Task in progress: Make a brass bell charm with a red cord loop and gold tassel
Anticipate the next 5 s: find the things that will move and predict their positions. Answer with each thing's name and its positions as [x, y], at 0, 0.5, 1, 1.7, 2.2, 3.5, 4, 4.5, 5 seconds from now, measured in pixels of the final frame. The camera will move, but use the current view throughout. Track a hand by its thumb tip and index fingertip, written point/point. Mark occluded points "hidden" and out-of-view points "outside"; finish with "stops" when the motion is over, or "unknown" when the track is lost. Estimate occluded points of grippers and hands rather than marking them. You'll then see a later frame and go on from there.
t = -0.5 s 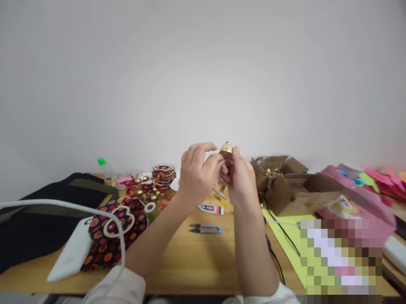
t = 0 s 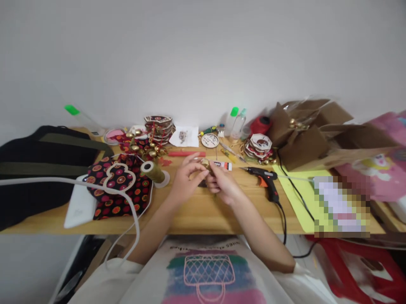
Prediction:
brass bell with red cord and gold tassel: [205, 164] [198, 169] [197, 171] [194, 169] [194, 168] [195, 172] [200, 172] [203, 180] [204, 180]
left hand: [207, 170]/[206, 172] [201, 175]/[200, 177] [200, 175]/[198, 176] [196, 173]/[195, 174] [196, 172]/[196, 174] [199, 175]/[198, 177] [202, 175]/[201, 177] [201, 175]/[200, 177] [204, 176]/[203, 180]
right hand: [205, 155]/[211, 172] [201, 168]/[204, 180] [205, 174]/[206, 185] [213, 182]/[215, 193] [225, 197]/[231, 207] [225, 197]/[228, 206] [199, 182]/[202, 173] [209, 181]/[208, 176] [211, 181]/[207, 179]

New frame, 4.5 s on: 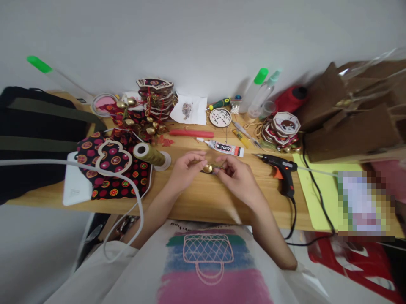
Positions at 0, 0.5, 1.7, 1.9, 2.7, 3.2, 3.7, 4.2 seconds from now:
brass bell with red cord and gold tassel: [208, 168] [210, 169] [212, 168] [221, 167] [229, 163] [220, 161] [217, 166] [214, 164]
blue thread snips: [218, 171] [218, 171] [218, 171] [218, 171] [198, 156] [209, 148] [187, 151] [187, 151]
left hand: [206, 163]/[205, 164] [210, 165]/[209, 170] [212, 160]/[210, 165] [208, 156]/[210, 158] [198, 159]/[197, 157] [212, 155]/[213, 151] [223, 162]/[217, 155] [219, 161]/[215, 159]
right hand: [215, 170]/[214, 164] [218, 171]/[214, 168] [214, 166]/[213, 168] [220, 160]/[222, 162] [234, 153]/[231, 156] [223, 153]/[222, 155] [217, 154]/[219, 157] [215, 156]/[217, 157]

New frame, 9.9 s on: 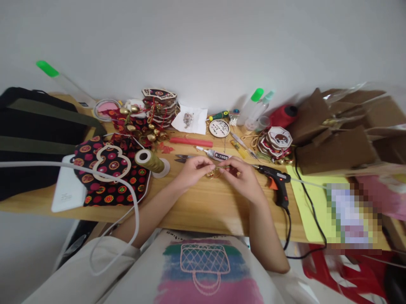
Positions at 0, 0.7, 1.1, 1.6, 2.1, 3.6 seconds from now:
brass bell with red cord and gold tassel: [210, 172] [213, 178] [214, 180] [212, 177] [223, 180] [218, 193]
left hand: [218, 168]/[213, 169] [222, 173]/[216, 173] [223, 174]/[220, 173] [221, 172]/[217, 173] [222, 177]/[219, 177] [223, 185]/[222, 188]

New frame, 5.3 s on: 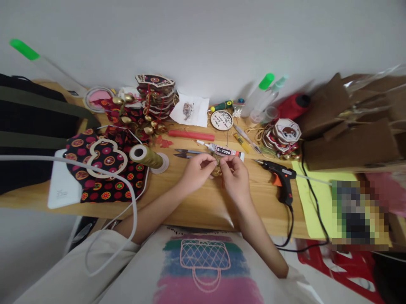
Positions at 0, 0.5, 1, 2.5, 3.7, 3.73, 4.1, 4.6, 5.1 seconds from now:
left hand: [220, 164]/[217, 165] [219, 168]/[216, 166] [224, 175]/[216, 171] [220, 173]/[215, 165] [218, 172]/[220, 163] [218, 172]/[219, 163] [220, 174]/[220, 162] [221, 175]/[220, 163] [214, 170]/[220, 161]

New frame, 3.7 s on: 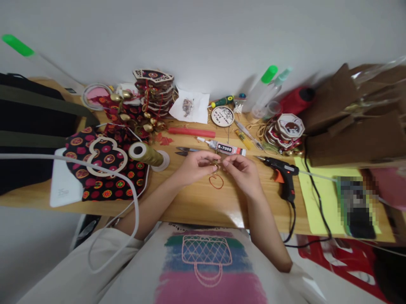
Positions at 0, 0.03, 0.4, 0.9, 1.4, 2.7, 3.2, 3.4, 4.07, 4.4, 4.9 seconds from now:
brass bell with red cord and gold tassel: [215, 168] [215, 168] [215, 167] [216, 167] [216, 170] [215, 167] [216, 167] [215, 166] [213, 159] [213, 163] [211, 164]
left hand: [219, 169]/[221, 160] [219, 170]/[220, 160] [221, 171]/[221, 159] [222, 172]/[221, 160] [215, 167]/[221, 158] [214, 165]/[215, 153] [219, 167]/[220, 163] [218, 167]/[218, 165] [218, 156]/[218, 155] [218, 165]/[219, 160] [219, 160]/[217, 161]
right hand: [222, 161]/[224, 164] [221, 162]/[224, 164] [219, 164]/[221, 165] [219, 165]/[220, 167] [217, 164]/[219, 166] [219, 161]/[221, 164] [220, 162]/[221, 164] [220, 161]/[220, 164] [219, 150]/[220, 154] [219, 155]/[220, 158] [219, 156]/[219, 159]

